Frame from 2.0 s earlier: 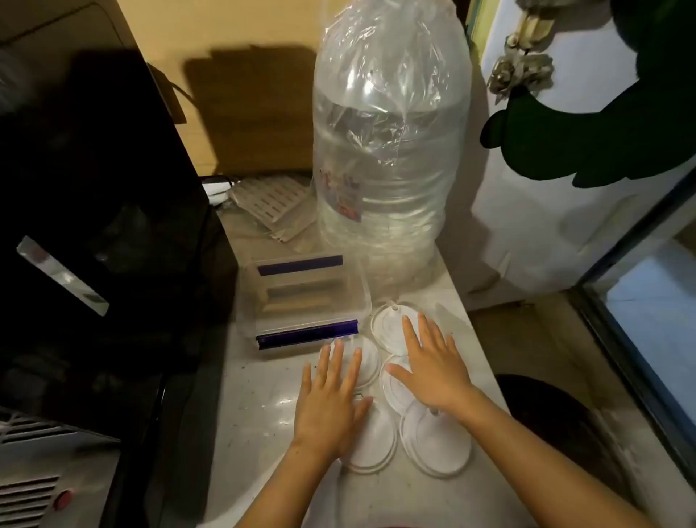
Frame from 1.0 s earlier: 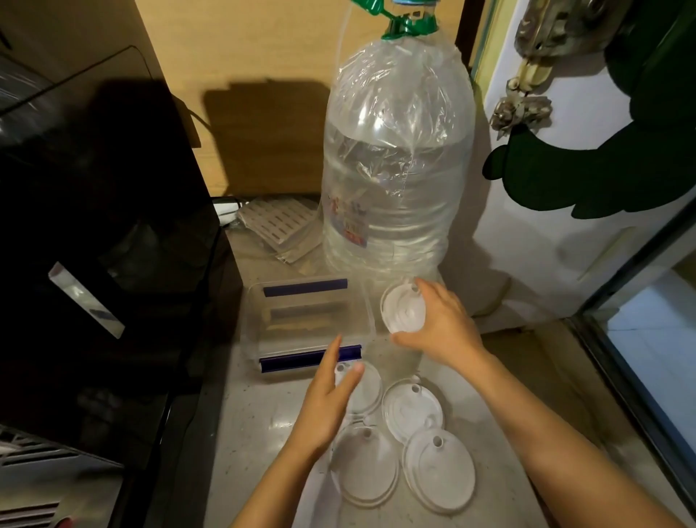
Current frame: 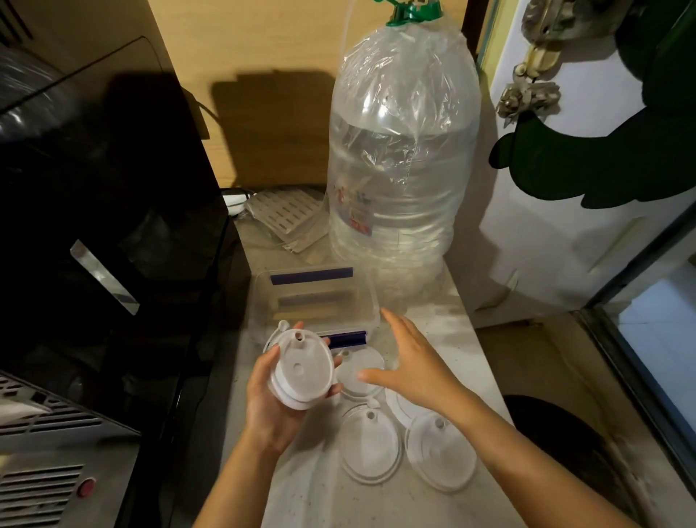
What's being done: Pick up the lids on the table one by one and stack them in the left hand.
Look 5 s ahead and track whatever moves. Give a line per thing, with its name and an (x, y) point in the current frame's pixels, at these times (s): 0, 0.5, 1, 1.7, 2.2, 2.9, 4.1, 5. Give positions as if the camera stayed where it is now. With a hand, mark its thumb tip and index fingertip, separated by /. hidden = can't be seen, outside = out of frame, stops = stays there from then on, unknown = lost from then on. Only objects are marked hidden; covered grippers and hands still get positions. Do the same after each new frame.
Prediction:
white plastic cup lid: (302, 368) (279, 405) (269, 410) (298, 398) hidden hidden hidden hidden
white plastic cup lid: (360, 371) (349, 371) (333, 381) (321, 390) (324, 386) (329, 389) (352, 420) (344, 422)
white plastic cup lid: (442, 451) (442, 451) (442, 451) (442, 451) (442, 451) (442, 451) (431, 447) (367, 423)
left hand: (284, 358)/(314, 327) (268, 395)/(299, 364) (254, 393)/(283, 371) (287, 369)/(325, 353) (303, 395)/(330, 350) (323, 389)/(334, 348) (344, 405)/(355, 382) (352, 403)/(375, 379)
right hand: (352, 370)/(377, 301) (334, 386)/(364, 347) (318, 401)/(347, 357) (295, 401)/(326, 341) (297, 400)/(326, 339) (303, 411)/(330, 341) (411, 472)/(439, 411) (342, 440)/(363, 363)

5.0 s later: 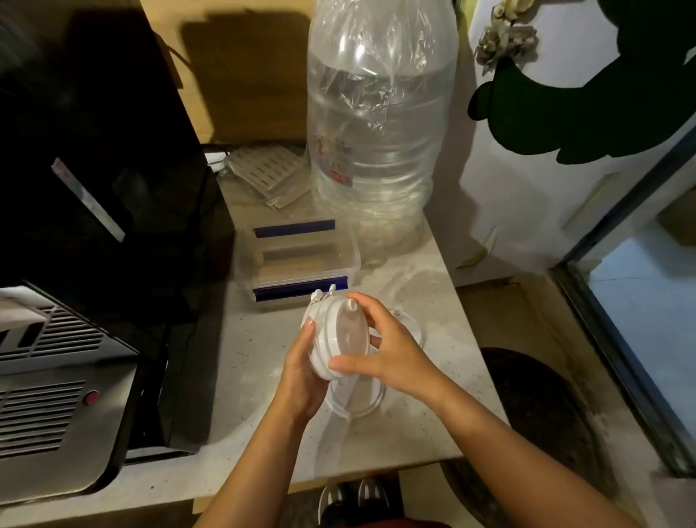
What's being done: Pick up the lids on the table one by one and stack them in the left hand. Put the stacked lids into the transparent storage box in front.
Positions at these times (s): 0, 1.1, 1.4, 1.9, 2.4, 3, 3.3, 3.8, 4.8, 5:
white plastic cup lid: (345, 335) (305, 344) (304, 346) (307, 346) (302, 342) hidden hidden hidden hidden hidden
white plastic cup lid: (400, 330) (400, 330) (389, 330) (392, 310) (332, 316) (305, 332) (299, 336) (289, 338) (275, 357) (274, 362)
left hand: (331, 319)/(353, 308) (298, 341)/(312, 305) (295, 339)/(309, 318) (294, 334)/(309, 312) (298, 319)/(326, 299) (273, 323)/(311, 300) (270, 325)/(308, 303) (264, 335)/(300, 309) (252, 354)/(281, 319) (248, 357)/(280, 321)
right hand: (324, 358)/(342, 292) (365, 325)/(390, 280) (367, 349)/(395, 303) (371, 329)/(402, 280) (310, 349)/(333, 267) (282, 372)/(298, 282) (281, 380)/(289, 287) (276, 383)/(280, 288) (332, 416)/(347, 346) (333, 408)/(348, 345)

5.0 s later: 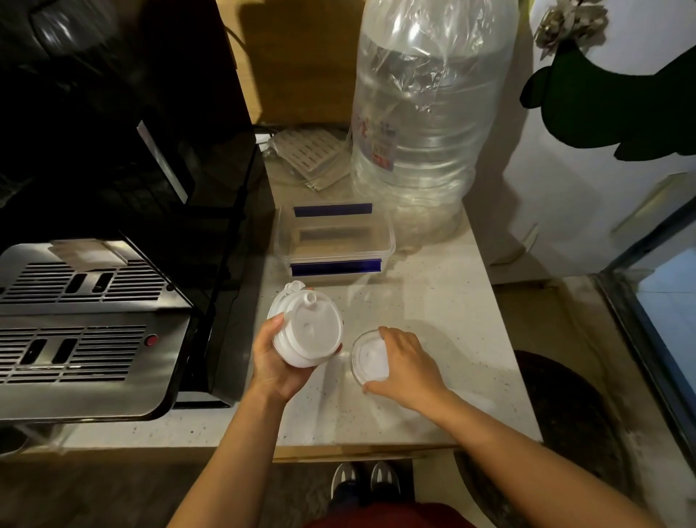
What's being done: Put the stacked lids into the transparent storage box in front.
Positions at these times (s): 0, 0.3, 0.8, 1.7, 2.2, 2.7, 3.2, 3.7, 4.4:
white plastic cup lid: (374, 358) (378, 326) (381, 376) (388, 338) (346, 293) (336, 286) (334, 278) (324, 241) (347, 208)
left hand: (289, 319)/(316, 292) (287, 319)/(318, 294) (290, 318)/(316, 299) (295, 312)/(318, 295) (304, 282)/(342, 272) (305, 276)/(341, 261) (308, 267)/(337, 252) (300, 229)/(328, 219) (336, 207)/(330, 202)
right hand: (358, 382)/(377, 325) (364, 336)/(380, 279) (355, 374)/(372, 308) (371, 368)/(394, 307) (335, 336)/(341, 248) (329, 331)/(328, 248) (333, 321)/(319, 243) (327, 285)/(316, 200) (346, 238)/(346, 184)

